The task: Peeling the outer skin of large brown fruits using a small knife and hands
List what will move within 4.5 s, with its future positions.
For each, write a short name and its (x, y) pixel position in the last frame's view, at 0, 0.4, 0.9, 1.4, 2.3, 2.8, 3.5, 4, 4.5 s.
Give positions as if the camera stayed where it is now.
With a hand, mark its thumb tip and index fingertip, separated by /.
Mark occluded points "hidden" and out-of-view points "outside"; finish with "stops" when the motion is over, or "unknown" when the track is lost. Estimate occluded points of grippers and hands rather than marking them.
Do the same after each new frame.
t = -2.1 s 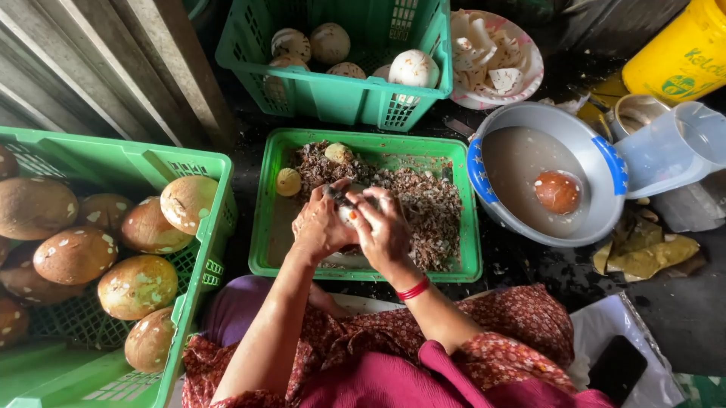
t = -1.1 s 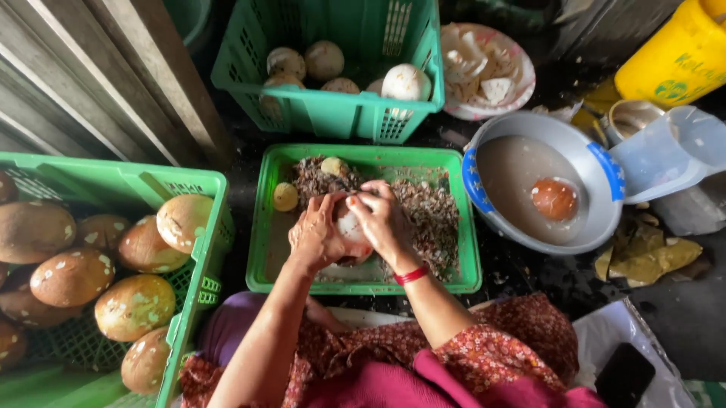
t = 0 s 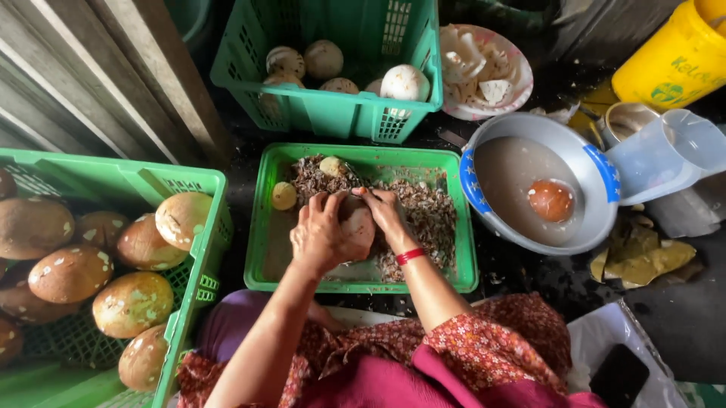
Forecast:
partly peeled coconut: (353, 226) (345, 211) (337, 220) (351, 217) (349, 214) (335, 227) stops
small peeling knife: (360, 181) (355, 185) (329, 201) (356, 171) (377, 181) (504, 173) (510, 178) (501, 198) (511, 202)
light green crate of brown coconuts: (98, 284) (98, 284) (98, 284) (98, 284) (98, 284) (98, 284) (10, 305) (1, 282) outside
left hand: (369, 254)/(346, 190) (362, 246)/(343, 181) (366, 240)/(340, 197) (370, 248)/(339, 191) (372, 243)/(329, 185) (207, 365)/(137, 327) (193, 347)/(138, 320) (165, 308)/(144, 305) (146, 290)/(125, 294)
right hand: (360, 184)/(358, 198) (359, 197)/(356, 198) (344, 215)/(346, 219) (356, 177)/(349, 185) (375, 188)/(377, 188) (506, 189)/(508, 193) (511, 192)/(513, 187) (512, 206)/(507, 198) (523, 213)/(521, 210)

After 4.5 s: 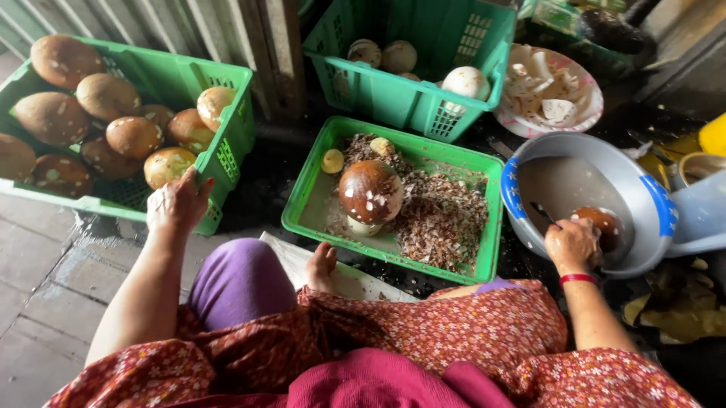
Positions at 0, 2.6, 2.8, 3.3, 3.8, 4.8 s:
small peeling knife: (546, 216) (453, 180) (447, 146) (478, 116) (438, 133) (452, 159)
light green crate of brown coconuts: (113, 131) (196, 164) (200, 150) (193, 152) (166, 125) (194, 93)
left hand: (209, 185)/(192, 183) (226, 219)/(216, 214) (224, 214)/(210, 222) (220, 229)/(205, 248) (211, 222)/(197, 241) (374, 176)/(353, 148)
right hand: (555, 229)/(554, 228) (461, 157)/(452, 164) (447, 146)/(441, 150) (469, 127)/(467, 127) (437, 145)/(433, 141) (449, 165)/(445, 162)

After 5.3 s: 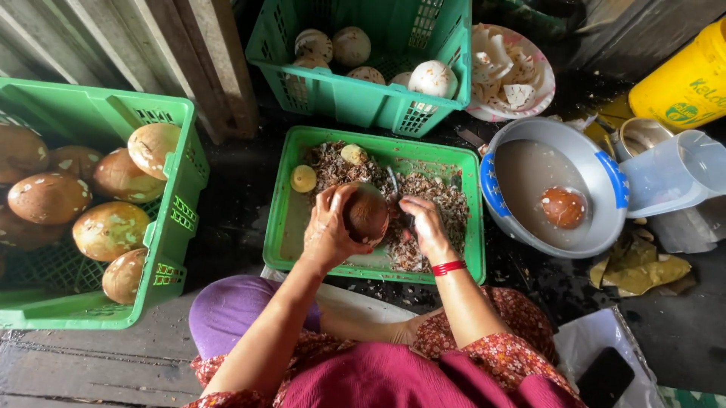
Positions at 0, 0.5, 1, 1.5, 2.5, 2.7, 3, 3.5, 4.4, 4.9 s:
partly peeled coconut: (363, 214) (364, 213) (357, 215) (356, 211) (365, 210) (350, 216) (355, 206) (363, 213) (358, 212) (347, 203)
small peeling knife: (396, 188) (372, 166) (342, 192) (351, 187) (370, 178) (338, 193) (331, 206) (370, 179) (374, 176) (330, 194)
left hand: (375, 249)/(353, 186) (382, 244)/(356, 187) (381, 234)/(358, 187) (382, 238)/(358, 184) (386, 252)/(360, 190) (378, 242)/(358, 188) (378, 236)/(357, 186) (378, 245)/(359, 186) (381, 247)/(358, 183) (378, 236)/(358, 181)
right hand: (401, 198)/(395, 196) (374, 186)/(375, 187) (358, 209)/(357, 202) (359, 192)/(365, 190) (375, 190)/(375, 191) (359, 206)/(360, 202) (353, 208)/(353, 207) (368, 194)/(369, 197) (372, 193)/(372, 196) (355, 200)/(357, 201)

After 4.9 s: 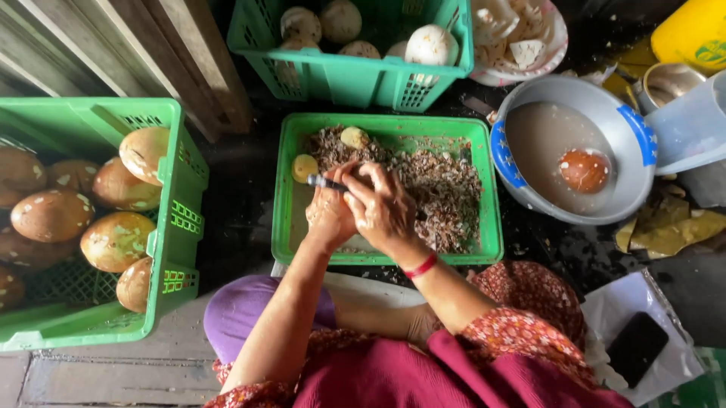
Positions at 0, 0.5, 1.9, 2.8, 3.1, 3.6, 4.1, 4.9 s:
partly peeled coconut: (353, 188) (373, 198) (374, 196) (371, 188) (374, 199) (398, 194) (396, 203) (405, 194)
small peeling knife: (329, 184) (378, 155) (387, 156) (374, 150) (382, 160) (397, 169) (385, 167) (406, 150)
left hand: (384, 223)/(357, 167) (387, 230)/(360, 168) (392, 236)/(360, 170) (390, 234)/(361, 170) (389, 234)/(362, 170) (420, 229)/(400, 170) (417, 230)/(395, 176) (423, 231)/(394, 168)
right hand: (355, 188)/(358, 188) (372, 165)/(369, 170) (385, 170)/(378, 172) (374, 166)/(372, 173) (379, 169)/(379, 177) (406, 193)/(405, 194) (399, 179)/(409, 175) (409, 165)/(409, 175)

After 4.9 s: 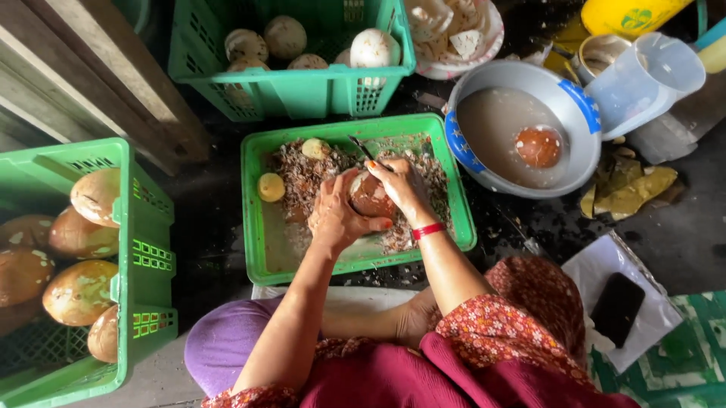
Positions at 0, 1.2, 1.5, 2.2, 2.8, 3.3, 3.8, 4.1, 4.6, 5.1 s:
partly peeled coconut: (370, 196) (365, 196) (346, 206) (365, 199) (353, 193) (363, 194) (359, 197) (365, 199) (356, 203) (361, 199)
small peeling knife: (365, 153) (350, 151) (319, 184) (390, 157) (335, 202) (374, 148) (369, 151) (373, 152) (356, 171) (366, 159)
left hand: (391, 229)/(356, 172) (384, 221)/(354, 170) (383, 222)/(357, 176) (380, 234)/(351, 172) (374, 228)/(351, 173) (381, 230)/(349, 171) (383, 231)/(347, 172) (379, 227)/(353, 169) (360, 213)/(349, 165) (376, 226)/(352, 172)
right hand: (370, 167)/(372, 176) (362, 171)/(366, 180) (348, 183)/(352, 183) (382, 172)/(376, 175) (361, 200)/(360, 200) (370, 165)/(368, 173) (372, 169)/(370, 172) (367, 162)/(365, 169) (370, 191)/(366, 190) (367, 174)/(364, 177)

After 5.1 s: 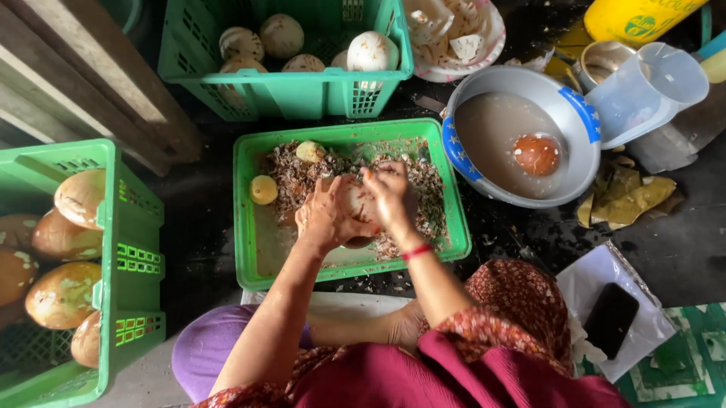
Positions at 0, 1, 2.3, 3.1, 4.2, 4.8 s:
small peeling knife: (364, 167) (341, 176) (358, 163) (387, 239) (333, 189) (346, 161)
right hand: (364, 182)/(362, 185) (362, 184)/(364, 193) (361, 174)/(365, 184) (380, 212)/(374, 225) (351, 192)/(353, 198) (348, 168)/(349, 176)

